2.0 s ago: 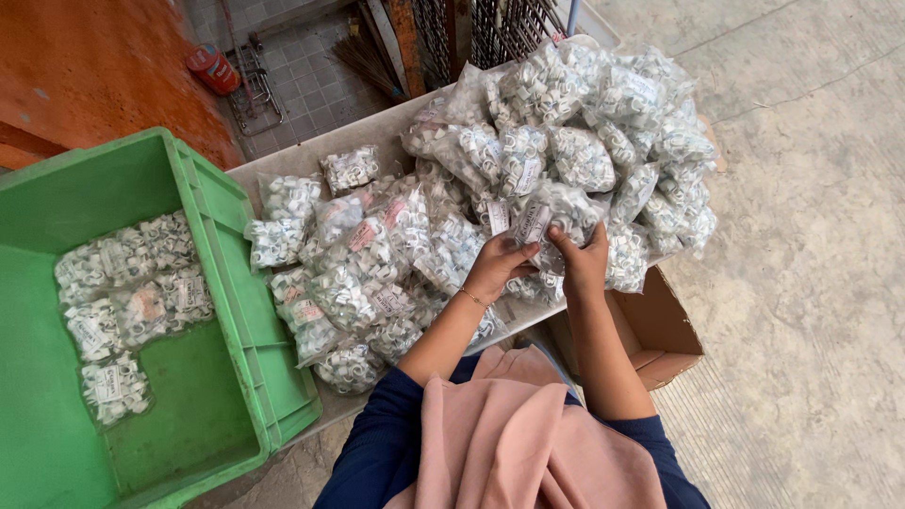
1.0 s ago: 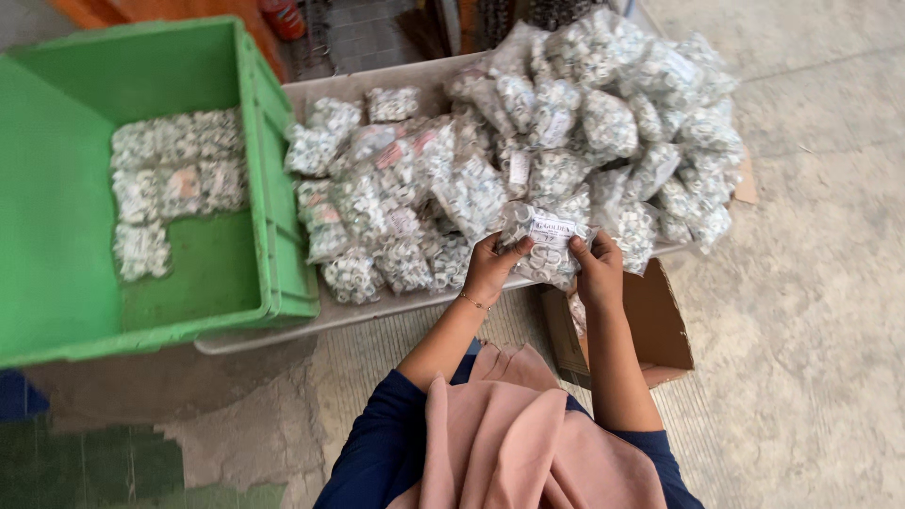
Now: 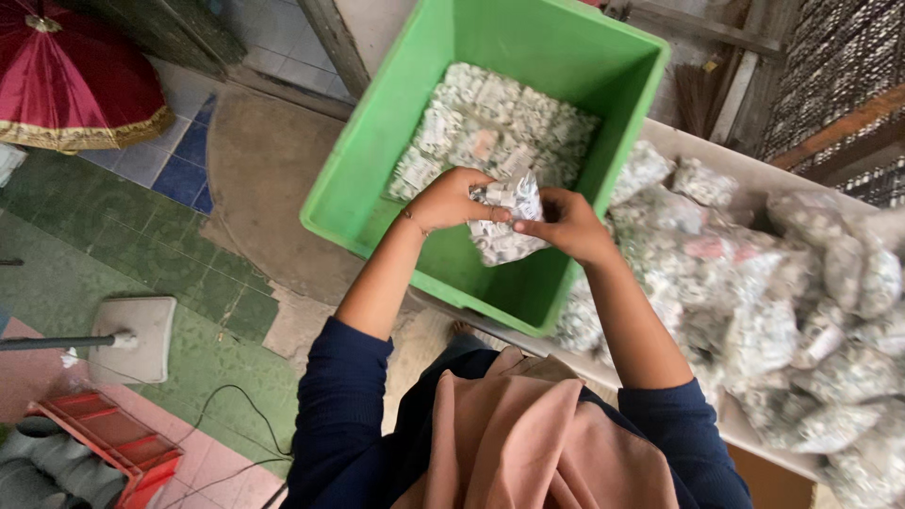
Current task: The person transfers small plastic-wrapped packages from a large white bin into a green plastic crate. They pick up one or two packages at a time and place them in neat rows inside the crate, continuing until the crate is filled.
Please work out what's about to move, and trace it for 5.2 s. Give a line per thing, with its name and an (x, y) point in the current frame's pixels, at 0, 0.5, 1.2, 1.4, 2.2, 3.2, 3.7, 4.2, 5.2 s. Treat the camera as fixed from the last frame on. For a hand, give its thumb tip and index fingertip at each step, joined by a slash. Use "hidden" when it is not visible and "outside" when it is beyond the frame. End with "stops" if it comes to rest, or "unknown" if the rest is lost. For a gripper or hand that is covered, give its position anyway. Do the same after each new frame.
clear labeled bag of white clips: (506, 219) (456, 174) (450, 195) (446, 197) (454, 200) stops
clear labeled bag of white clips: (840, 426) (840, 426) (840, 426) (840, 426) (840, 426) (840, 426) (840, 426) outside (893, 417)
left hand: (519, 218)/(511, 195) (462, 185)/(451, 132) (432, 215)/(458, 148) (433, 217)/(460, 152) (436, 217)/(459, 149) (729, 272)/(794, 225) (883, 474)/outside outside outside
right hand: (506, 233)/(518, 201) (436, 156)/(465, 158) (440, 176)/(472, 162) (428, 184)/(436, 153) (430, 184)/(444, 156) (731, 268)/(786, 217) (903, 469)/outside outside outside

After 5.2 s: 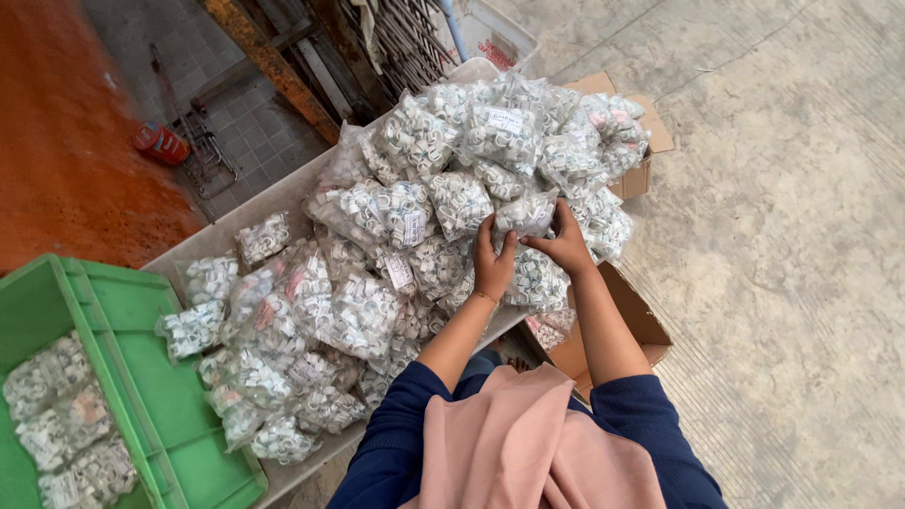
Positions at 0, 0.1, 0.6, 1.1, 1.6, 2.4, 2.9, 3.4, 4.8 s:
clear labeled bag of white clips: (526, 213) (522, 212) (513, 226) (499, 292) (485, 323) (322, 326) (261, 338) (238, 365) (271, 437)
left hand: (518, 227)/(500, 207) (513, 223)/(495, 203) (517, 243)/(508, 235) (512, 287)/(490, 266) (501, 310)/(478, 291) (344, 322)/(333, 303) (270, 334)/(260, 310) (264, 355)/(259, 338) (317, 438)/(280, 399)
right hand: (511, 242)/(532, 200) (509, 237)/(533, 197) (522, 225)/(520, 207) (509, 292)/(512, 263) (485, 303)/(497, 283) (353, 294)/(360, 293) (287, 305)/(303, 278) (277, 344)/(288, 319) (310, 437)/(314, 392)

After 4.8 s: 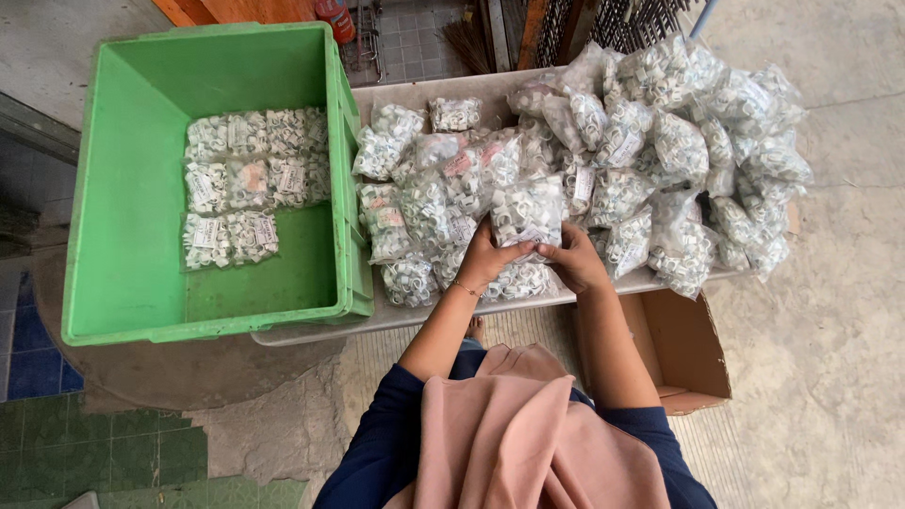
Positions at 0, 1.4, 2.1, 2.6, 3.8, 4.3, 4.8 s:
clear labeled bag of white clips: (529, 212) (447, 216) (274, 177) (277, 213) (294, 234) (284, 232) (301, 232)
left hand: (543, 241)/(519, 200) (426, 207)/(411, 188) (198, 136)/(195, 154) (222, 162)/(227, 189) (255, 262)/(255, 202) (255, 253)/(258, 201) (259, 256)/(264, 206)
right hand: (528, 242)/(536, 214) (449, 190)/(444, 197) (238, 126)/(247, 150) (217, 158)/(259, 177) (235, 246)/(243, 207) (221, 242)/(232, 199) (272, 191)/(265, 180)

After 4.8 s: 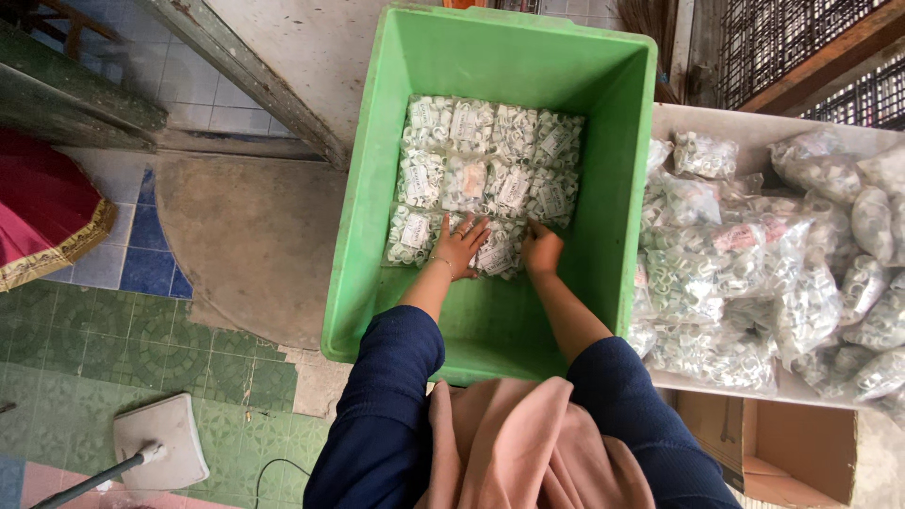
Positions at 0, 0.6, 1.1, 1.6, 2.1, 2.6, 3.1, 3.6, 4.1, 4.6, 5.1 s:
plump clear bag of white clips: (873, 223) (873, 223) (873, 223) (873, 223) (873, 223) (873, 223) (873, 223) (873, 223) (873, 223) (873, 223) outside
left hand: (483, 283)/(501, 230) (480, 277)/(511, 244) (478, 274)/(510, 250) (479, 273)/(511, 250) (486, 263)/(514, 245) (490, 275)/(515, 242) (591, 228)/(606, 190) (881, 377)/outside outside outside outside
right hand: (526, 224)/(519, 208) (512, 266)/(498, 232) (521, 263)/(495, 244) (518, 272)/(504, 242) (513, 272)/(504, 240) (512, 270)/(507, 245) (597, 231)/(592, 227) outside outside outside outside

